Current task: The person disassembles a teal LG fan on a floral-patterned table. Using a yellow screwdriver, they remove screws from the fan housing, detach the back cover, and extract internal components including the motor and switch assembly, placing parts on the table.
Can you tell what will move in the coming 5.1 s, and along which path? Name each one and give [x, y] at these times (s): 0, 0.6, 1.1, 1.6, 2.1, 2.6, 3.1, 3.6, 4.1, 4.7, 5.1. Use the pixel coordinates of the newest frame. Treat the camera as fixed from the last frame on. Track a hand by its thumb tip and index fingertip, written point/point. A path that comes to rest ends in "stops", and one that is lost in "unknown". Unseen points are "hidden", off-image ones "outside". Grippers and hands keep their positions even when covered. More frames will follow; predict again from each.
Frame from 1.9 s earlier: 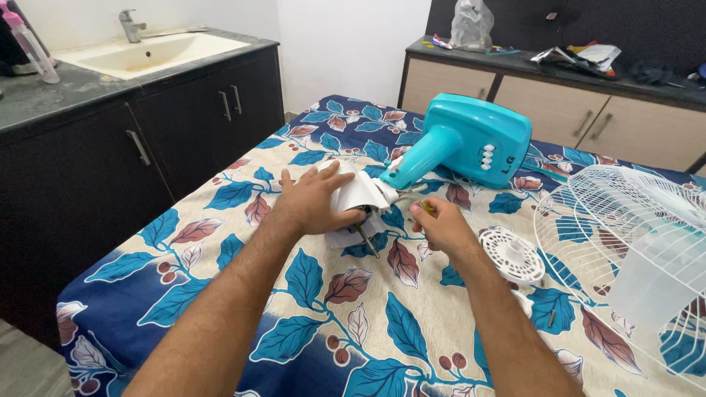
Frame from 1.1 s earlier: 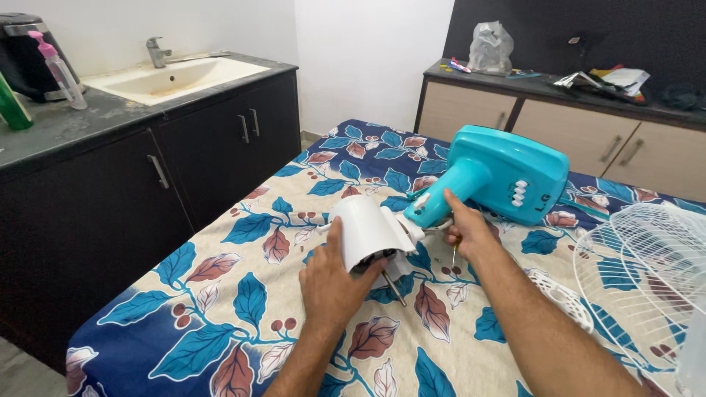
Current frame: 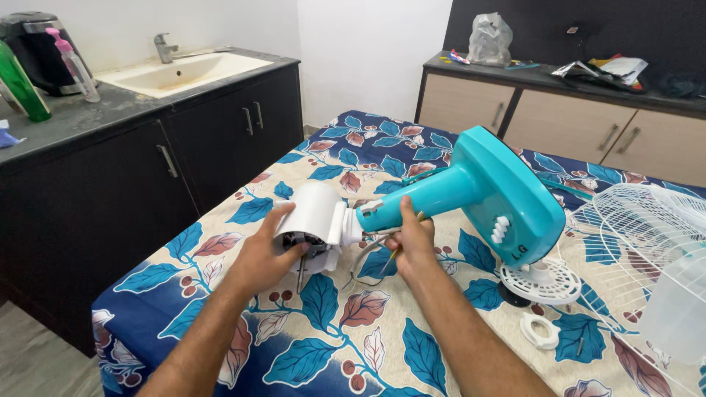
yellow screwdriver: [402, 245] [408, 254] [408, 255] [407, 254] [407, 253] [408, 252] [409, 254] stops
small white plastic tilt knob: [371, 206] hidden hidden [371, 206] [370, 198] [372, 190] [373, 194] [374, 197] [375, 201] [386, 179] [474, 244]
left hand: [302, 250]/[288, 211] [385, 205]/[362, 215] [384, 209]/[367, 204] [368, 213]/[386, 209] [373, 210]/[376, 197] [381, 196]/[380, 192] [382, 214]/[377, 205] [381, 190]/[375, 189] [364, 196]/[374, 181] [392, 189]/[389, 180] [416, 196]/[414, 168]

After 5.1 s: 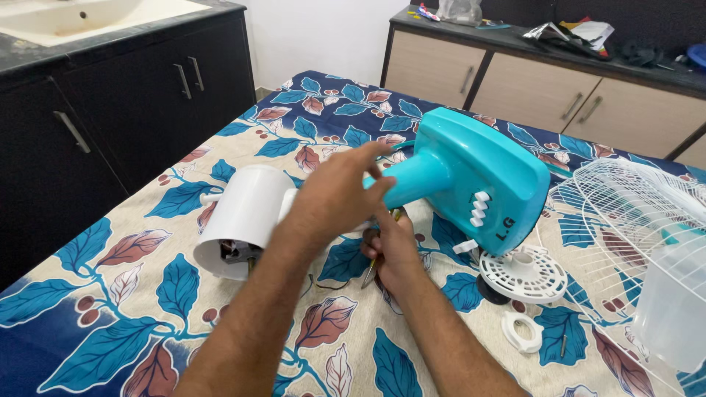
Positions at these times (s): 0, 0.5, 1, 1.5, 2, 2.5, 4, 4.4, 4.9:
teal LG fan body with white motor housing: [417, 179] [390, 180] [396, 174] [384, 172] stops
yellow screwdriver: [377, 256] [358, 220] [333, 174] [336, 170] [336, 171] [333, 172] [321, 181] [320, 176] [316, 170]
left hand: [388, 186]/[386, 149] [332, 238]/[323, 206] [309, 186]/[320, 183] [321, 168]/[327, 165] [323, 152]/[329, 151] [323, 150]/[328, 148] [323, 138]/[318, 145] [338, 137]/[314, 144] [326, 143]/[313, 150]
right hand: [378, 193]/[374, 198] [426, 155]/[419, 159] [325, 147]/[324, 133] [330, 149]/[328, 133] [332, 149]/[329, 134] [328, 151]/[324, 134] [320, 169]/[315, 167] [320, 167]/[319, 160] [309, 179]/[312, 175]

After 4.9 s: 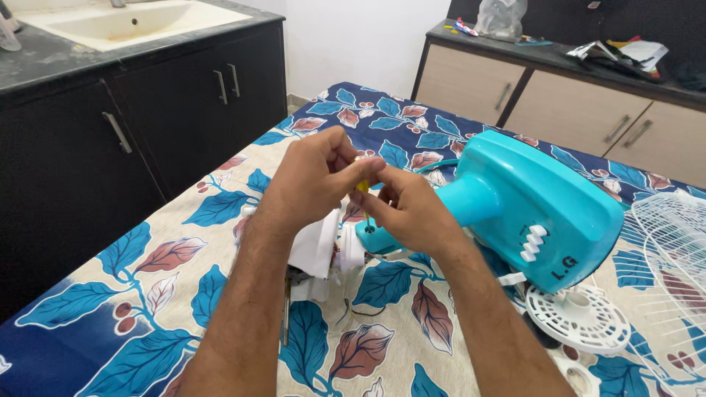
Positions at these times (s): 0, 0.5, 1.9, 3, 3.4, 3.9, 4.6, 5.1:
left hand: [378, 161]/[361, 166] [374, 159]/[368, 161] [375, 160]/[372, 158] [377, 162]/[373, 148] [379, 163]/[365, 167] [378, 160]/[366, 159] [381, 158]/[372, 160] [380, 161]/[361, 162]

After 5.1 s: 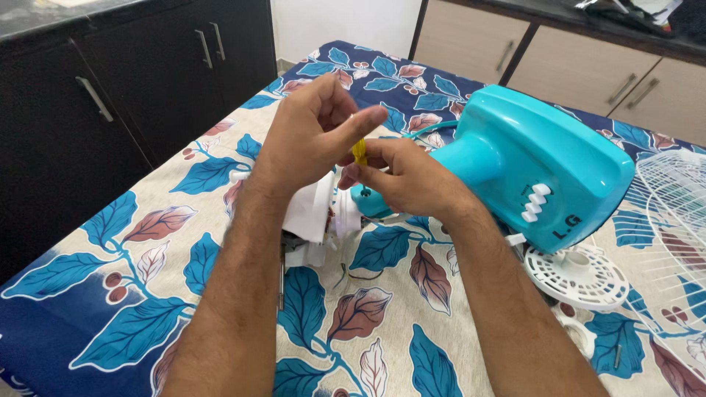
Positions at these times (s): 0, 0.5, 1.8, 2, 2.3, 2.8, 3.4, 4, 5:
yellow screwdriver: [360, 153] [358, 153] [371, 151] [366, 152] [363, 156] [361, 156] [361, 151] [366, 150] [416, 112]
left hand: [376, 117]/[356, 120] [371, 116]/[352, 119] [373, 124]/[372, 110] [378, 124]/[362, 113] [386, 129]/[363, 123] [380, 127]/[352, 130] [381, 119]/[364, 124] [377, 123]/[369, 122] [373, 103]/[371, 116]
right hand: [351, 169]/[343, 166] [351, 172]/[341, 166] [353, 173]/[345, 171] [353, 173]/[345, 170] [349, 174]/[341, 173] [350, 173]/[341, 174] [352, 173]/[342, 171] [353, 172]/[344, 172] [391, 126]/[382, 131]

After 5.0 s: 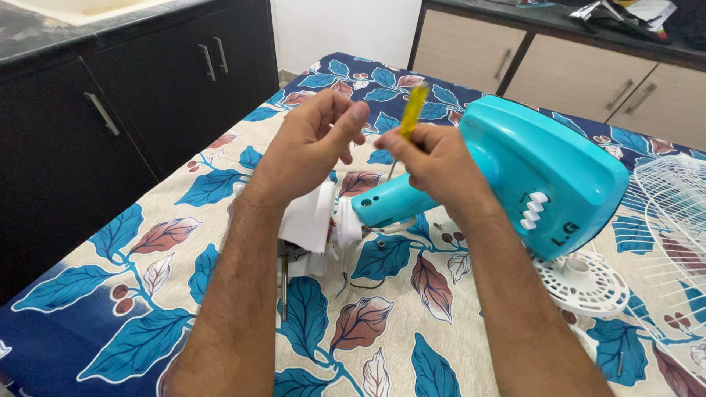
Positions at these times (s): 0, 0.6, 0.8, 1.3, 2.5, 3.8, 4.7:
teal LG fan body with white motor housing: [425, 191] [447, 181] [443, 179] stops
yellow screwdriver: [409, 124] [470, 242] [420, 240] [392, 234] [401, 235] [400, 232] [459, 219]
long metal screw: [366, 202] [366, 202] [366, 202] [366, 202] [369, 200] hidden [409, 183]
left hand: [367, 116]/[366, 128] [356, 201]/[356, 193] [350, 204]/[355, 196] [348, 206]/[355, 198] [352, 207]/[365, 194] [360, 195]/[354, 194] [400, 169]/[400, 159]
right hand: [386, 137]/[377, 142] [463, 220]/[459, 223] [408, 222]/[404, 222] [375, 219]/[377, 225] [391, 227]/[394, 218] [393, 220]/[389, 210] [445, 199]/[433, 195]

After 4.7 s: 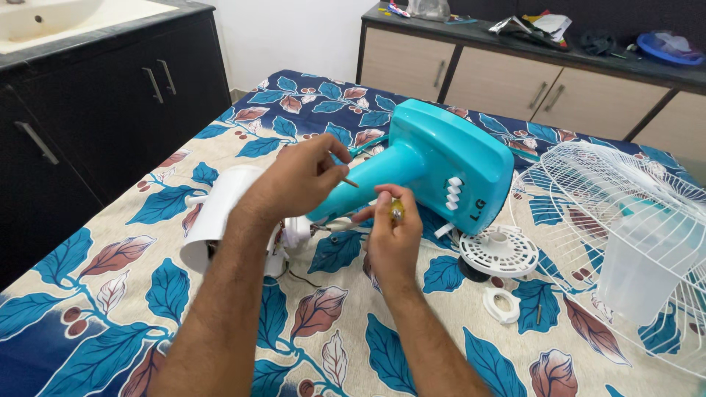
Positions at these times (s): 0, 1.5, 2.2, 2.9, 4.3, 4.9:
teal LG fan body with white motor housing: [377, 176] [374, 172] [381, 179] [381, 171] [378, 162] [384, 164]
yellow screwdriver: [396, 211] [415, 209] [407, 215] [400, 224] [281, 169] [302, 174]
left hand: [341, 171]/[341, 162] [338, 225]/[328, 177] [272, 262]/[221, 189] [255, 224]/[243, 163] [237, 202]/[238, 217] [246, 209]/[247, 218]
right hand: [382, 194]/[374, 192] [406, 193]/[400, 182] [386, 199]/[395, 199] [379, 215]/[383, 206] [247, 190]/[271, 144] [294, 216]/[291, 167]

